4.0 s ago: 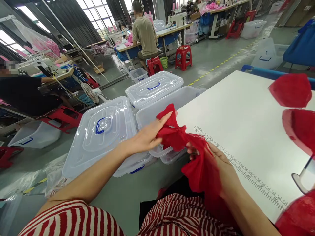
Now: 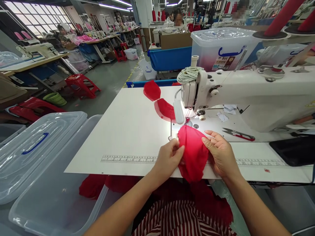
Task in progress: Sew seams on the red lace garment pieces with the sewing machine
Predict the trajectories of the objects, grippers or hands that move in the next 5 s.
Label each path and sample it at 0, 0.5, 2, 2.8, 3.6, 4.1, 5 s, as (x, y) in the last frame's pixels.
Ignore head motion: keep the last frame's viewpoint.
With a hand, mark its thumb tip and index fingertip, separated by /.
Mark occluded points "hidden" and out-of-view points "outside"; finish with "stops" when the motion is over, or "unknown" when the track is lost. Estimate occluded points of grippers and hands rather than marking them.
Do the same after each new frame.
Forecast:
red lace garment piece: (193, 153) (198, 154) (190, 157) (199, 149) (199, 157) (200, 157) (197, 159)
left hand: (183, 148)/(178, 154) (198, 152)/(199, 154) (180, 134)/(182, 137) (182, 132)/(183, 130) (181, 140)/(187, 135) (184, 141)/(187, 135) (187, 131)/(184, 137)
right hand: (201, 138)/(204, 133) (198, 136)/(198, 139) (194, 148)/(191, 150) (195, 130)/(195, 132) (196, 130)/(194, 131) (197, 130)/(194, 130) (191, 141)/(190, 146)

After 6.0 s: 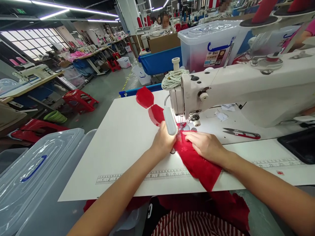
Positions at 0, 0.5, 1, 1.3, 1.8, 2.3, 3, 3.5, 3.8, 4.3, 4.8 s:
red lace garment piece: (198, 161) (198, 161) (199, 161) (199, 161) (199, 161) (199, 160) (198, 157) (198, 158) (199, 157) (198, 157) (196, 153)
left hand: (175, 134)/(176, 137) (182, 142)/(180, 141) (179, 142)/(180, 135) (180, 141)/(180, 137) (180, 141)/(179, 137) (177, 140)/(179, 139) (180, 142)/(181, 145) (193, 156)/(186, 138) (194, 161)/(186, 139) (192, 156)/(184, 137) (190, 154)/(183, 134)
right hand: (196, 142)/(185, 141) (195, 138)/(185, 137) (196, 137)/(188, 139) (196, 136)/(188, 137) (196, 136)/(188, 137) (195, 136)/(187, 136) (192, 136)/(187, 134) (199, 138)/(192, 142) (199, 138)/(192, 142) (199, 136)/(190, 138) (195, 132)/(188, 134)

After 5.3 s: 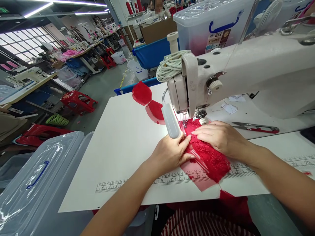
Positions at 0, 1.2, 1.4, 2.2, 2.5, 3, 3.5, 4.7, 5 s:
red lace garment piece: (204, 155) (201, 150) (201, 150) (202, 151) (202, 150) (198, 144) (199, 143) (194, 141) (197, 139)
black smartphone: (309, 135) (309, 135) (309, 135) (309, 135) (309, 135) (309, 135) (309, 135) (309, 135) outside
left hand: (198, 158)/(190, 137) (196, 156)/(187, 135) (196, 156)/(187, 133) (203, 164)/(192, 140) (198, 166)/(185, 151) (182, 148)/(189, 149) (184, 143)/(184, 145) (187, 147)/(192, 149) (187, 144)/(193, 147)
right hand: (203, 138)/(196, 141) (202, 132)/(199, 137) (202, 132)/(198, 137) (206, 139)/(197, 144) (214, 158)/(199, 148) (207, 137)/(202, 142) (210, 138)/(212, 142) (225, 136)/(211, 134) (314, 135)/(305, 128)

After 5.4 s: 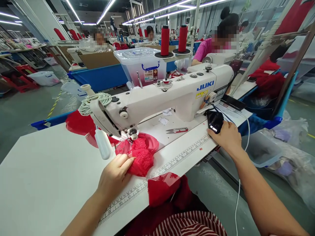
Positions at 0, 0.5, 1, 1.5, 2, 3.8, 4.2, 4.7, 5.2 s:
red lace garment piece: (138, 154) (138, 154) (139, 153) (139, 153) (138, 154) (139, 144) (140, 144) (140, 147) (143, 158)
left hand: (127, 162)/(135, 163) (127, 163)/(135, 162) (125, 164)/(136, 162) (126, 163)/(135, 162) (129, 162)/(135, 162) (125, 149)/(121, 155) (133, 156)/(128, 155) (127, 158)/(128, 162) (127, 160)/(133, 160)
right hand: (209, 130)/(220, 124) (210, 126)/(225, 119) (210, 127)/(224, 119) (213, 126)/(225, 119) (216, 128)/(219, 122) (145, 142)/(141, 140) (144, 136)/(141, 137) (144, 141)/(141, 144) (141, 150)/(143, 156)

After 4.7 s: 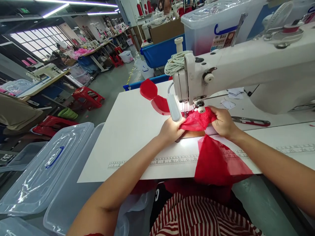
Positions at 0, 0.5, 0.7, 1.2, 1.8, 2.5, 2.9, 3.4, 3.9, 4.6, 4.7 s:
red lace garment piece: (198, 120) (197, 131) (196, 132) (196, 134) (196, 133) (195, 131) stops
left hand: (182, 126)/(182, 129) (182, 127)/(186, 130) (184, 130)/(188, 127) (180, 134)/(188, 127) (180, 133)/(188, 127) (185, 133)/(186, 125) (184, 133)/(187, 127) (183, 131)/(187, 125) (196, 144)/(189, 127) (197, 150)/(189, 126) (197, 148)/(189, 125)
right hand: (205, 115)/(201, 117) (199, 123)/(198, 130) (198, 123)/(197, 130) (198, 123)/(193, 126) (199, 123)/(195, 126) (201, 121)/(201, 128) (200, 122)/(196, 127) (200, 124)/(198, 128) (204, 125)/(200, 129) (204, 123)/(202, 127) (203, 123)/(202, 126)

